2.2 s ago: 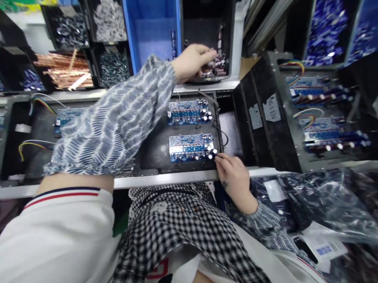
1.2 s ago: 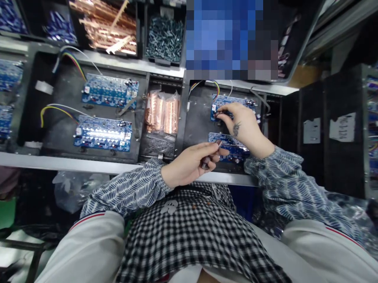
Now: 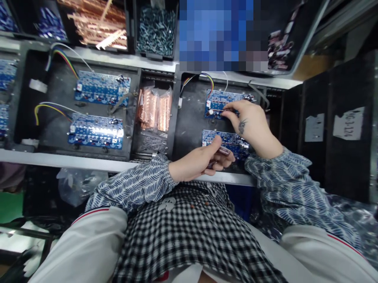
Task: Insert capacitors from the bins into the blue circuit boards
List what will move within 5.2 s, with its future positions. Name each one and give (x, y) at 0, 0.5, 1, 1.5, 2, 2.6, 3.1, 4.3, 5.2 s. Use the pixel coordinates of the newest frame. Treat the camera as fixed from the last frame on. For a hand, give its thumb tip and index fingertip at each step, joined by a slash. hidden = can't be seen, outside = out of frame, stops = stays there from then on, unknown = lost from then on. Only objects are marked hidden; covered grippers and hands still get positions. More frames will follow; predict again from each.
black tray with two blue circuit boards: (78, 107) (78, 107) (78, 107) (78, 107) (78, 107) (78, 107) (110, 111) (137, 119) (199, 129)
handful of brown capacitors: (220, 155) (217, 149) (223, 158) (220, 152) (218, 175) hidden hidden hidden hidden
left hand: (231, 137)/(232, 161) (223, 137)/(222, 145) (223, 157)/(232, 151) (227, 142)/(224, 152) (224, 162)/(220, 179) (144, 165)/(141, 153) (162, 164)/(159, 148) (181, 168)/(183, 156) (188, 181)/(195, 174)
right hand: (221, 112)/(220, 112) (218, 129)/(218, 121) (233, 116)/(232, 118) (231, 115)/(230, 119) (224, 177)/(217, 174) (217, 156)/(214, 154) (270, 71)/(270, 65) (233, 127)/(232, 117) (282, 171)/(285, 173)

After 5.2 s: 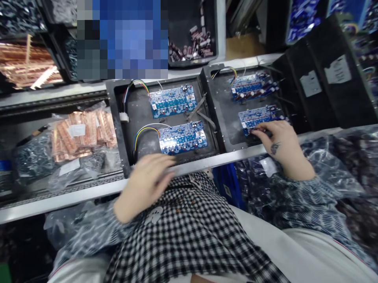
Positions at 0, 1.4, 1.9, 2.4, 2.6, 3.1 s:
black tray with two blue circuit boards: (164, 123) (159, 117) stops
right hand: (252, 132)/(255, 133) (252, 130)/(255, 131) (249, 131)/(254, 132) (241, 131)/(245, 119) (211, 123)/(199, 109) (192, 91)/(190, 91)

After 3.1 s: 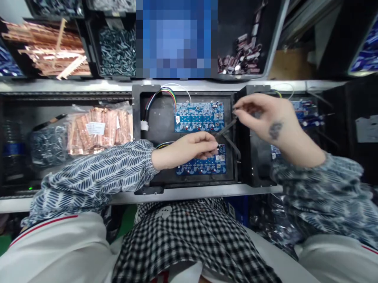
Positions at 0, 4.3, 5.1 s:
right hand: (232, 114)/(230, 113) (215, 107)/(222, 110) (230, 154)/(228, 156)

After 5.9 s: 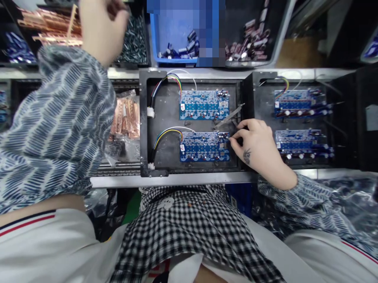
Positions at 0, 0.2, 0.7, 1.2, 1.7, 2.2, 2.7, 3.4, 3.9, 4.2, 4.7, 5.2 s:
bunch of copper strips: hidden hidden hidden hidden hidden hidden hidden (71, 23) (150, 69) (200, 98) (192, 95) (185, 90)
left hand: (172, 46)/(173, 63) (211, 80)/(209, 85) (221, 120)/(224, 124) (202, 130)/(219, 124) (213, 137)/(226, 132) (218, 136)/(219, 133) (223, 143)/(217, 134) (77, 32)/(71, 25) unknown
right hand: (232, 137)/(234, 143) (229, 138)/(231, 143) (226, 127)/(224, 124) (231, 95)/(227, 97) (232, 97)/(226, 90) (230, 97)/(227, 92) (224, 143)/(215, 146) (233, 138)/(230, 140) (231, 136)/(227, 139) (231, 137)/(227, 139) (239, 103)/(234, 96) (226, 90)/(229, 93)

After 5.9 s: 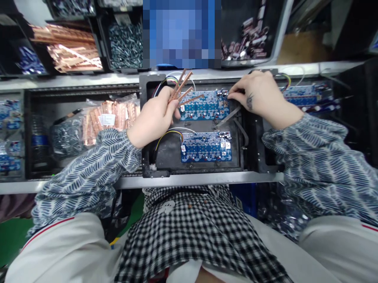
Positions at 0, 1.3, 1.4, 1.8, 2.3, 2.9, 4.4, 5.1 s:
bunch of copper strips: (183, 89) (184, 67) (184, 67) (182, 69) (172, 74) (179, 85) (193, 109) hidden
single copper strip: hidden hidden hidden hidden hidden hidden (232, 124) (205, 148)
left hand: (179, 104)/(179, 103) (187, 70)/(183, 79) unknown
right hand: (226, 94)/(229, 97) (194, 93)/(188, 88) (193, 75)/(186, 76) (200, 96)/(195, 93) (195, 110)/(191, 112) (191, 113)/(187, 111) (219, 127)/(208, 127) (204, 156)/(198, 157)

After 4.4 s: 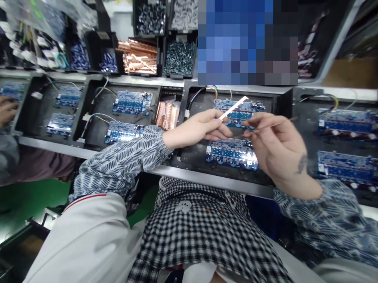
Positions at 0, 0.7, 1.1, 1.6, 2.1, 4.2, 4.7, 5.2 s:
single copper strip: (270, 127) (230, 152) (227, 150) (233, 151) (233, 151) (233, 151) (233, 151) hidden
clear plastic bag of black components: hidden outside outside outside outside (186, 194) (204, 200) (229, 182)
left hand: (223, 114)/(224, 119) (176, 95)/(188, 79) (198, 163)/(225, 162) (232, 180)/(240, 185) (254, 203)/(263, 212) unknown
right hand: (256, 128)/(244, 126) (228, 159)/(221, 160) (225, 157)/(219, 157) (367, 255)/outside outside (229, 247)/(227, 240) (268, 270)/(258, 254) outside/(345, 171)

